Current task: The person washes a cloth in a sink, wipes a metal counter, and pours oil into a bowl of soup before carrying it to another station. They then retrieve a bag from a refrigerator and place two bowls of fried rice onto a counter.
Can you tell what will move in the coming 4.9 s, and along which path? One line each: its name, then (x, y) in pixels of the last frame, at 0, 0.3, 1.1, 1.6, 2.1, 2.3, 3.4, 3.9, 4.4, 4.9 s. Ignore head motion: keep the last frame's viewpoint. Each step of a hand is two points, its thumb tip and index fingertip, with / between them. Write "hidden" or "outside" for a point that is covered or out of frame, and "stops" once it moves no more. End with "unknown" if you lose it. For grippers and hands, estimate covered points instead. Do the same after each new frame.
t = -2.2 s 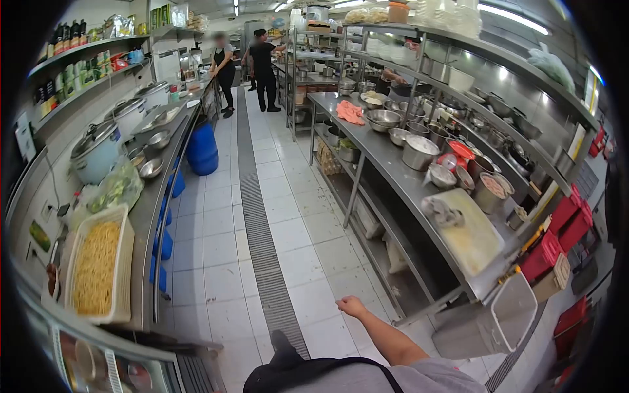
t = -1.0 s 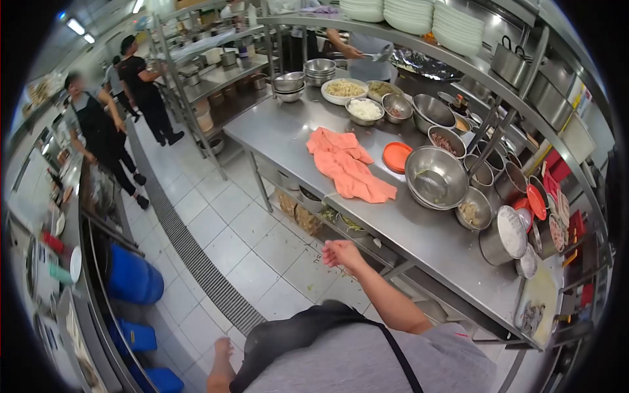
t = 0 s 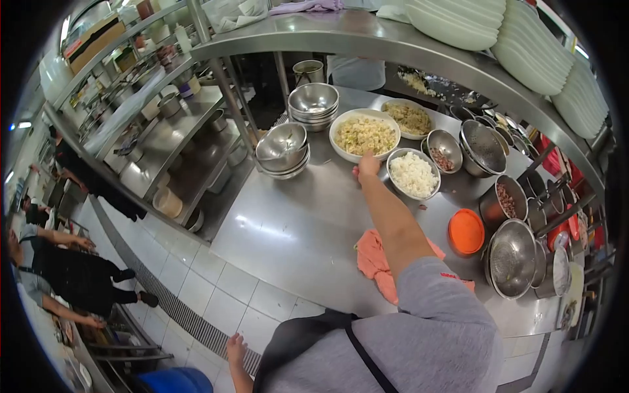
round white bowl of fried rice: (365, 135) (365, 136) (362, 138) (355, 168) (291, 251) (263, 261) (193, 329) (132, 380) (101, 377) (88, 375)
oval white bowl of fried rice: (407, 119) (407, 119) (407, 119) (407, 119) (407, 117) (408, 119) (384, 149) (183, 253) (92, 313) (79, 335)
left hand: (240, 337)/(237, 333) (247, 331)/(243, 327) (242, 349)/(243, 349) (263, 254)/(272, 238) (260, 301)/(268, 271) (250, 314)/(248, 284) (206, 361)/(200, 339) outside/(148, 384) outside/(115, 386) (101, 387)/(101, 383)
right hand: (371, 151)/(367, 160) (370, 152)/(370, 154) (373, 147)/(373, 146) (398, 190)/(389, 190) (400, 122)/(398, 124) (395, 135)/(401, 131) (409, 176)/(402, 172) (196, 294)/(195, 284) (94, 313)/(94, 310) (78, 325)/(80, 326)

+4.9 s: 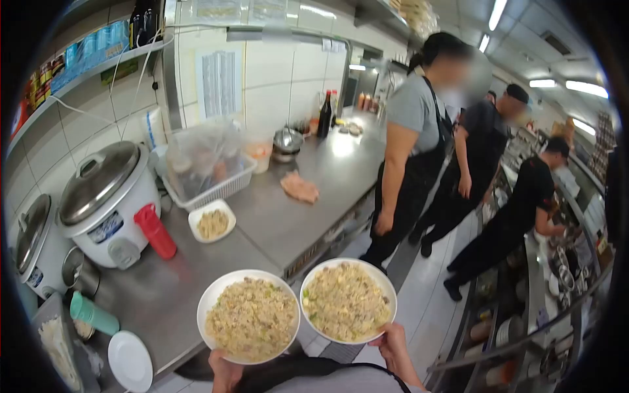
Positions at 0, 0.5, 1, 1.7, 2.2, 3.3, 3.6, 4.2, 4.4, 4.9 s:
round white bowl of fried rice: (249, 316) (257, 263) (274, 240) (331, 183) (339, 166) (338, 160) stops
oval white bowl of fried rice: (348, 301) (341, 210) (357, 153) (367, 143) stops
small pale peach cloth: (300, 188) (300, 188) (300, 188) (300, 188) (300, 188) (304, 200) (300, 204) (291, 216) stops
left hand: (225, 353)/(230, 327) (241, 285)/(243, 271) (274, 252)/(264, 252) (322, 184)/(322, 184) (337, 160)/(333, 165) (312, 180)/(309, 185) (307, 189)/(299, 196) (308, 205)/(297, 196) stops
right hand: (382, 329)/(375, 323) (364, 231)/(359, 229) (357, 165)/(360, 167) (362, 165)/(357, 170) (367, 159)/(370, 161) (312, 192)/(309, 187) (320, 194)/(318, 190) (366, 226)/(367, 224) (371, 235)/(374, 235) (375, 233)/(372, 225)

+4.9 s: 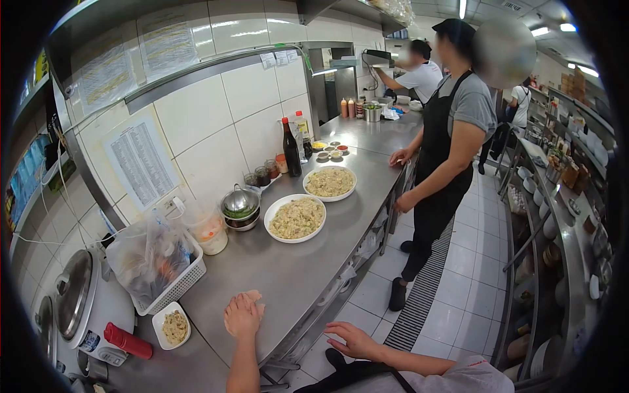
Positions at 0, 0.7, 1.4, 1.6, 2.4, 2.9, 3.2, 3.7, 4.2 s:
small pale peach cloth: (245, 309) (248, 307) (248, 307) (247, 307) (248, 295) (303, 281) (344, 268) (324, 264) (292, 256)
left hand: (252, 305)/(240, 296) (253, 304)/(241, 296) (250, 300)/(243, 302) (250, 299)/(244, 302) (255, 293)/(244, 287) (306, 289)/(298, 278) (358, 267)/(361, 260) (246, 182)/(235, 151) (240, 186)/(222, 141)
right hand: (330, 342)/(326, 332) (351, 323)/(349, 318) (359, 258)/(361, 261) (357, 238)/(358, 238) (334, 228)/(340, 230) (367, 322)/(364, 325) (370, 314)/(373, 318) (577, 279)/(587, 248) (575, 299)/(591, 260)

